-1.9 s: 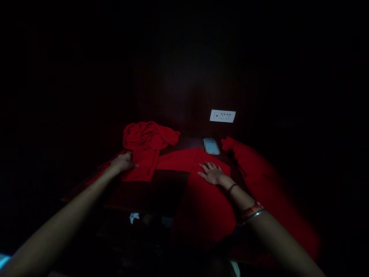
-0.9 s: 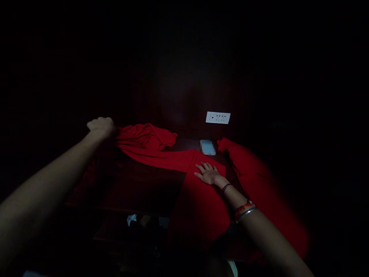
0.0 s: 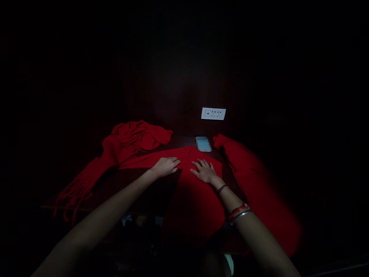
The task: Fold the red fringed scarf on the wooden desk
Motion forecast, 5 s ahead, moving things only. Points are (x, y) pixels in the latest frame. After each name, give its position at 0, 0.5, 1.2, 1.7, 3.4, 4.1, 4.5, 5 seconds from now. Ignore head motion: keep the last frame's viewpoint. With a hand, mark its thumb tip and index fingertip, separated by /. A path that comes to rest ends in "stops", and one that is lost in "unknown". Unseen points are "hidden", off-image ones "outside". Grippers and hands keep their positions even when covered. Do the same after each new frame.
red fringed scarf: (184, 163) (183, 163) (180, 163) (182, 163) (178, 165) (178, 167) (186, 164) (188, 163)
left hand: (175, 168)/(178, 165) (145, 165)/(151, 165) (114, 165)/(114, 153) (139, 131)/(125, 120) (138, 117)/(129, 105) (137, 176)/(154, 165) (173, 164)/(173, 164) (183, 169)/(182, 160)

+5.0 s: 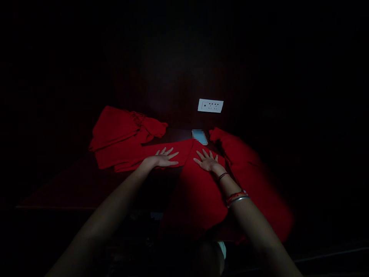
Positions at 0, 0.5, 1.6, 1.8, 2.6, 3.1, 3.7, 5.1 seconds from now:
left hand: (179, 163)/(178, 153) (177, 157)/(175, 148) (181, 159)/(180, 152) (178, 156)/(179, 150) (186, 162)/(186, 153) (183, 158)/(186, 151) (185, 163)/(187, 155) (179, 161)/(178, 152)

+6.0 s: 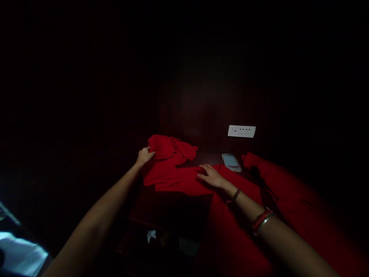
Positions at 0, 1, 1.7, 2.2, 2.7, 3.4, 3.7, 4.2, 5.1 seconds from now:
red fringed scarf: (205, 183) (243, 181) (237, 199) (238, 198) (234, 200) (223, 191) (215, 192) (212, 189) (217, 195)
left hand: (156, 152)/(155, 150) (195, 157)/(196, 155) (191, 192)/(195, 187) (190, 187)/(193, 181) (202, 183)/(201, 174) unknown
right hand: (198, 175)/(199, 166) (308, 136)/(309, 126) (224, 210)/(218, 198) (228, 197)/(223, 197) (268, 186)/(273, 173) (340, 171)/(331, 165) (243, 189)/(241, 184) (232, 184)/(227, 186) (224, 185)/(224, 180)

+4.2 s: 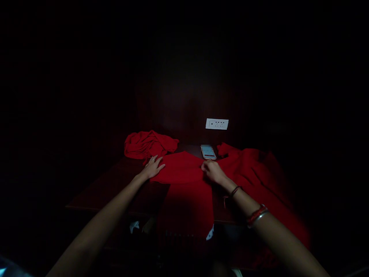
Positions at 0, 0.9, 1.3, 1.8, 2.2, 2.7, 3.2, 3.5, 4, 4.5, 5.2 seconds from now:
red fringed scarf: (190, 175) (195, 180) (196, 180) (200, 181) (200, 182) (195, 181) (193, 179) (192, 177) (189, 176) stops
left hand: (164, 164)/(162, 157) (175, 154)/(176, 151) (181, 154)/(179, 148) (190, 191)/(189, 168) (183, 186)/(188, 170) (192, 177)/(192, 168) (194, 170)/(192, 163) unknown
right hand: (206, 169)/(203, 171) (201, 171)/(201, 167) (208, 170)/(209, 170) (211, 163)/(212, 164) (219, 173)/(215, 171) (196, 173)/(196, 167) (214, 168)/(212, 162) (238, 159)/(237, 158) (200, 165)/(204, 161) (210, 164)/(210, 164) (201, 167)/(201, 160)

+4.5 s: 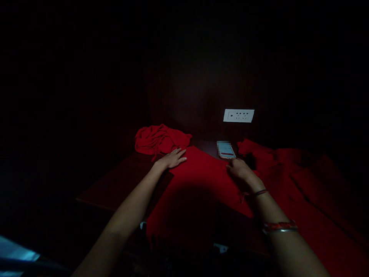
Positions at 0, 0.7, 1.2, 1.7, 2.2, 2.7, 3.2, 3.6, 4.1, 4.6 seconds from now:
left hand: (187, 159)/(185, 151) (189, 165)/(188, 156) (189, 160)/(189, 152) (191, 166)/(192, 160) unknown
right hand: (228, 165)/(228, 165) (216, 168)/(216, 160) (233, 162)/(232, 164) unknown

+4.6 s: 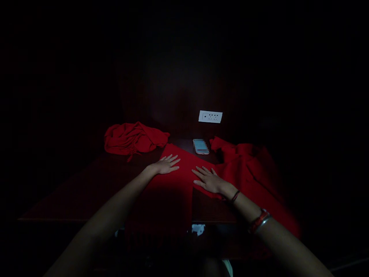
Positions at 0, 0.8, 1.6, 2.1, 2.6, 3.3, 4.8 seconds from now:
right hand: (195, 180)/(193, 169) (198, 177)/(197, 165) (189, 174)/(192, 166) (180, 171)/(183, 162) unknown

